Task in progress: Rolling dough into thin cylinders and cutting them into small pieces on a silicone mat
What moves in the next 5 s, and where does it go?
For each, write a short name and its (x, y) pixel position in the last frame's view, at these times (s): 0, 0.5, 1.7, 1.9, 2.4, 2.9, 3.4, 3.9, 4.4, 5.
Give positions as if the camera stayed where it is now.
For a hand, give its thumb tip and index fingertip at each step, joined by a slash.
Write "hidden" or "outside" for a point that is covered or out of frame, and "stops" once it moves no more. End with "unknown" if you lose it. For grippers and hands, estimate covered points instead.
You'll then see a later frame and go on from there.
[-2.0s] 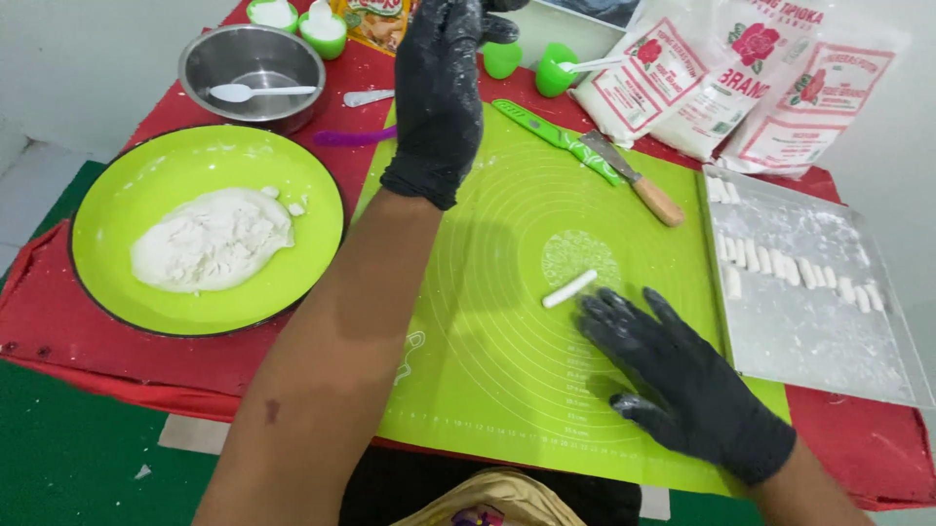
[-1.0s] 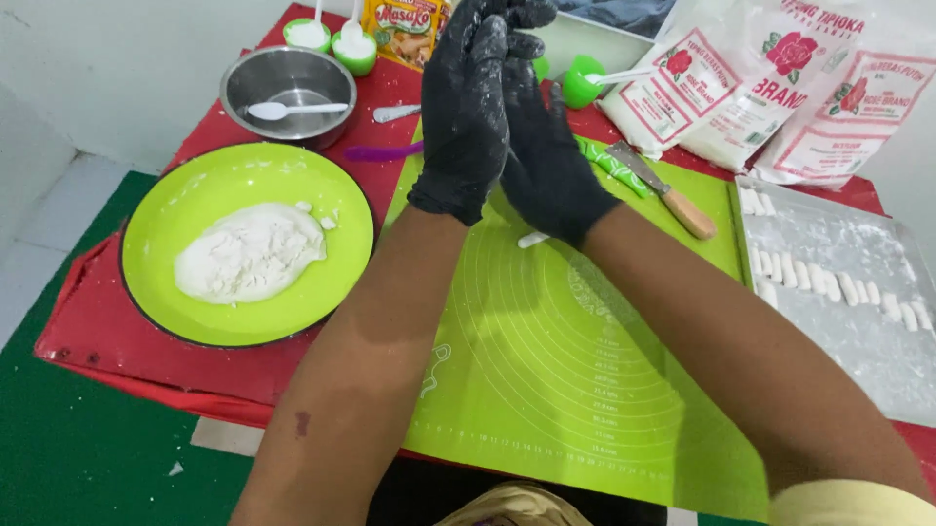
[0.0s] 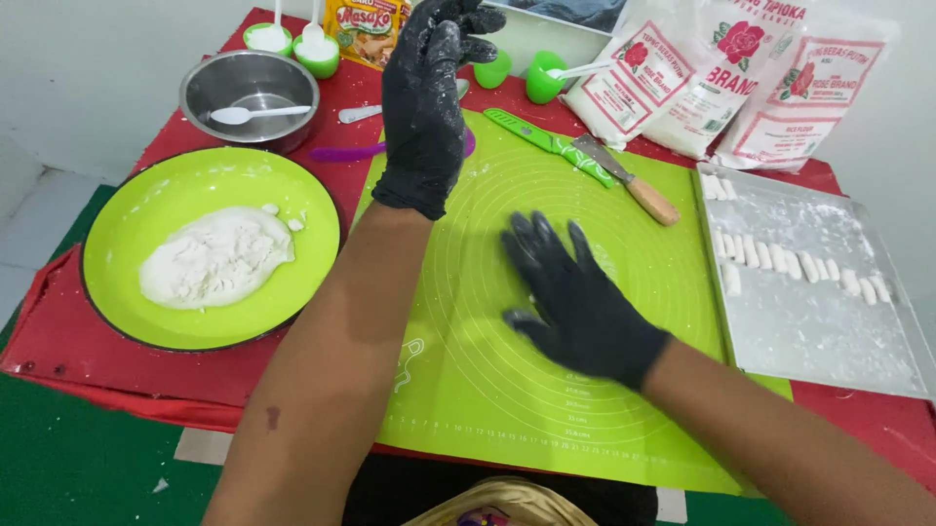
white dough cylinder: (528, 245) (507, 218) (503, 237) (502, 240) (523, 252) (551, 268) (529, 236) (511, 208) (547, 260) (554, 268)
left hand: (444, 29)/(480, 7) (441, 20)/outside (442, 20)/(484, 3) (440, 19)/(479, 4) (446, 20)/(486, 0) (442, 21)/(484, 3) (438, 23)/(484, 13) (446, 28)/outside (438, 22)/outside (460, 26)/outside
right hand: (506, 317)/(505, 236) (436, 114)/(440, 55) (481, 284)/(480, 207) (433, 190)/(422, 129) (474, 250)/(465, 181) (622, 353)/(618, 275) (469, 247)/(466, 172) (465, 81)/(463, 26) (582, 368)/(543, 290) (660, 248)/(663, 211)

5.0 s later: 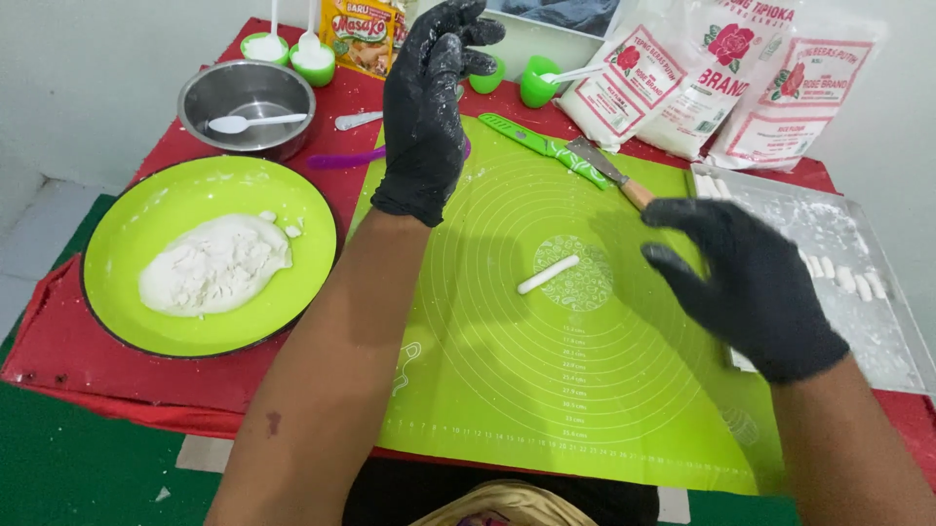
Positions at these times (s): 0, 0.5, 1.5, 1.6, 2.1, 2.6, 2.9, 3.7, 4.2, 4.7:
wooden-handled metal scraper: (623, 183) (623, 183) (623, 183) (623, 183) (639, 184) (716, 194) (709, 199) (704, 181) (745, 176) (692, 186)
left hand: (447, 41)/(477, 12) (477, 51)/(504, 17) (492, 62)/(522, 34) (523, 88)/(551, 76) (532, 206)/(526, 193) (533, 204)/(529, 194) (535, 205)/(530, 195) (606, 204)/(600, 162) (556, 156)/(554, 146) (537, 234)/(543, 195)
right hand: (650, 252)/(651, 216) (590, 274)/(574, 230) (638, 210)/(639, 189) (650, 198)/(658, 183) (676, 219)/(676, 196) (771, 164)/(791, 116) (718, 179)/(726, 162) (704, 177)/(696, 166) (749, 164)/(728, 167) (696, 184)/(698, 177)

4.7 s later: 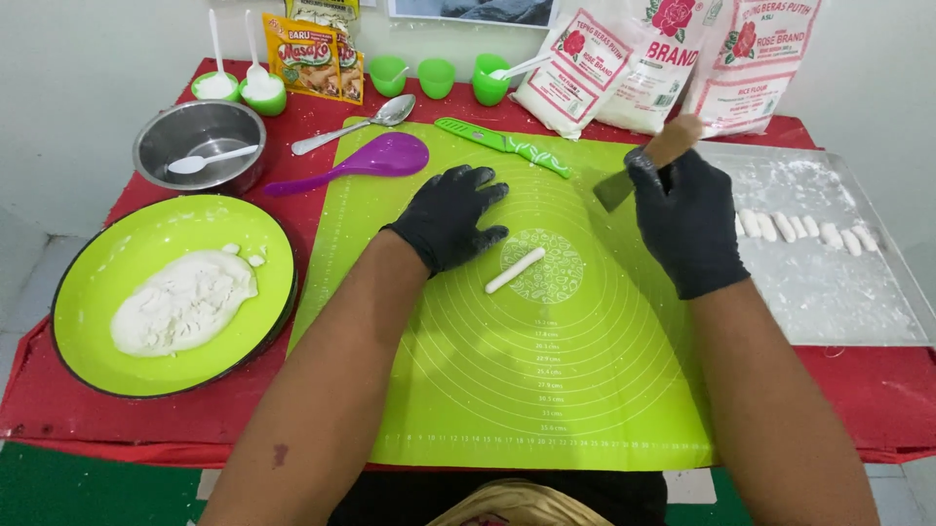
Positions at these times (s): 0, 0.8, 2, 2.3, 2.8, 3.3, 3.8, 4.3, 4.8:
wooden-handled metal scraper: (645, 162) (672, 159) (590, 194) (584, 196) (581, 198) (587, 194) (586, 197) stops
right hand: (645, 160)/(649, 153) (668, 141)/(675, 152) (586, 185)/(587, 187) (581, 188)/(583, 194) (580, 192)/(582, 197) (582, 187)/(585, 193) (583, 192)/(590, 192) (576, 192)/(580, 198) (574, 193)/(580, 201)

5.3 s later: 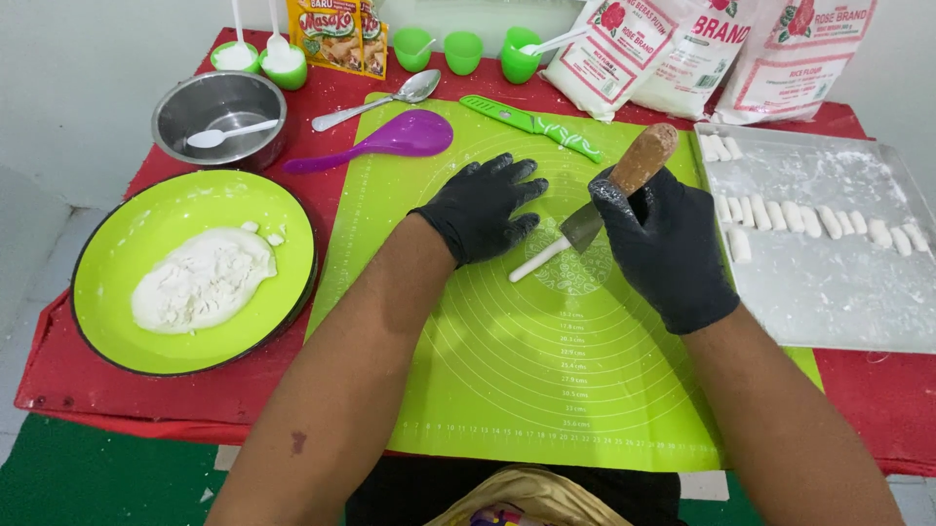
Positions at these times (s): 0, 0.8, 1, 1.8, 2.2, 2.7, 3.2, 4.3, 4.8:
wooden-handled metal scraper: (611, 187) (601, 191) (603, 189) (679, 152) (680, 148) (694, 144) (695, 144) (593, 217) (564, 225)
small white dough bit: hidden hidden hidden (580, 217) (260, 214) stops
left hand: (538, 219)/(545, 187) (538, 217)/(546, 185) (538, 219)/(545, 185) (542, 210)/(545, 174) (551, 183)/(570, 154) (536, 218)/(540, 216) (457, 63)/(421, 65) (502, 211)/(512, 189) (508, 209)/(518, 175)
right hand: (605, 177)/(609, 185) (585, 185)/(596, 188) (594, 182)/(602, 189) (681, 139)/(666, 146) (679, 142)/(661, 142) (691, 134)/(662, 138) (692, 144)/(659, 142) (572, 217)/(586, 231) (554, 212)/(557, 218)

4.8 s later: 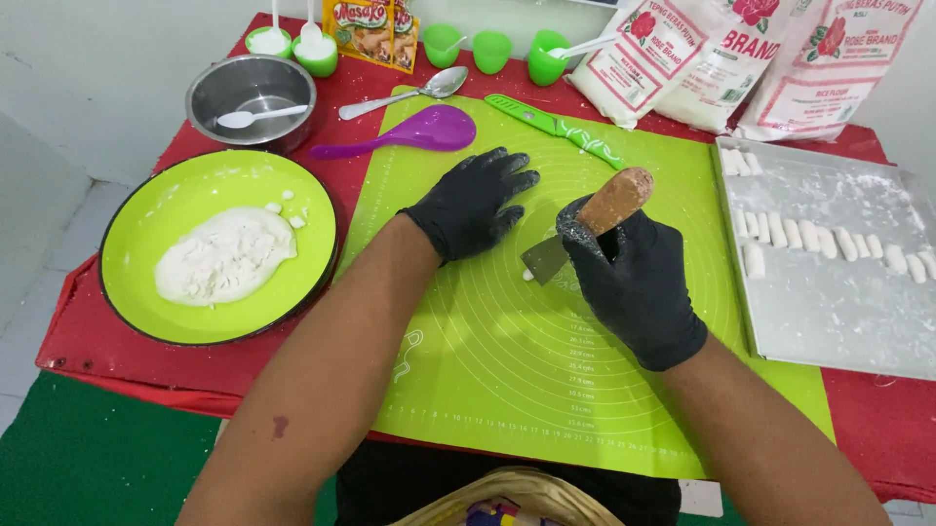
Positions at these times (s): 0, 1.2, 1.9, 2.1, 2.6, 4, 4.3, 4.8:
wooden-handled metal scraper: (582, 226) (574, 231) (564, 227) (561, 224) (565, 227) (735, 166) (731, 167) (691, 186)
left hand: (524, 209)/(536, 176) (523, 210)/(536, 176) (523, 208)/(535, 175) (524, 209)/(537, 176) (524, 208)/(537, 175) (364, 156)/(372, 139) (262, 188)/(272, 165) (511, 157)/(518, 124)
right hand: (573, 212)/(575, 219) (559, 224)/(570, 221) (549, 226)/(562, 224) (544, 220)/(557, 223) (555, 220)/(561, 220) (727, 148)/(700, 159) (720, 153)/(703, 154) (683, 178)/(668, 177)

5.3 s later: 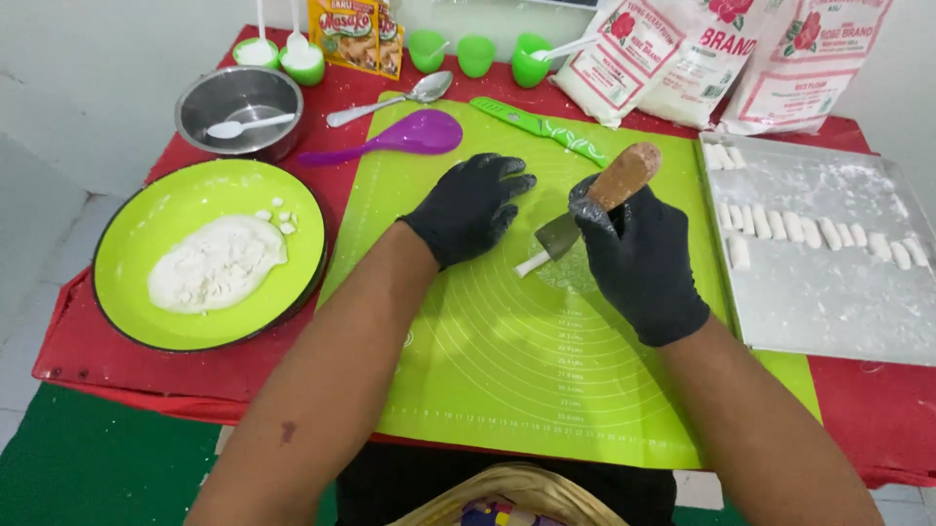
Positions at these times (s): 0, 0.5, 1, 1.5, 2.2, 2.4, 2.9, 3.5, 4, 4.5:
wooden-handled metal scraper: (595, 202) (589, 201) (586, 203) (577, 206) (569, 204) (570, 207) (571, 207) (571, 207) (565, 210) (559, 217)
white dough cylinder: (537, 262) (537, 262) (537, 262) (537, 262) (537, 262) (537, 262) (537, 262) (537, 262) (537, 262) (515, 271)
right hand: (583, 196)/(590, 195) (578, 195)/(587, 190) (574, 197)/(583, 196) (562, 203)/(575, 202) (556, 199)/(566, 205) (555, 205)/(568, 208) (558, 201)/(567, 206) (556, 199)/(570, 201) (553, 205)/(565, 206) (547, 215)/(557, 210)

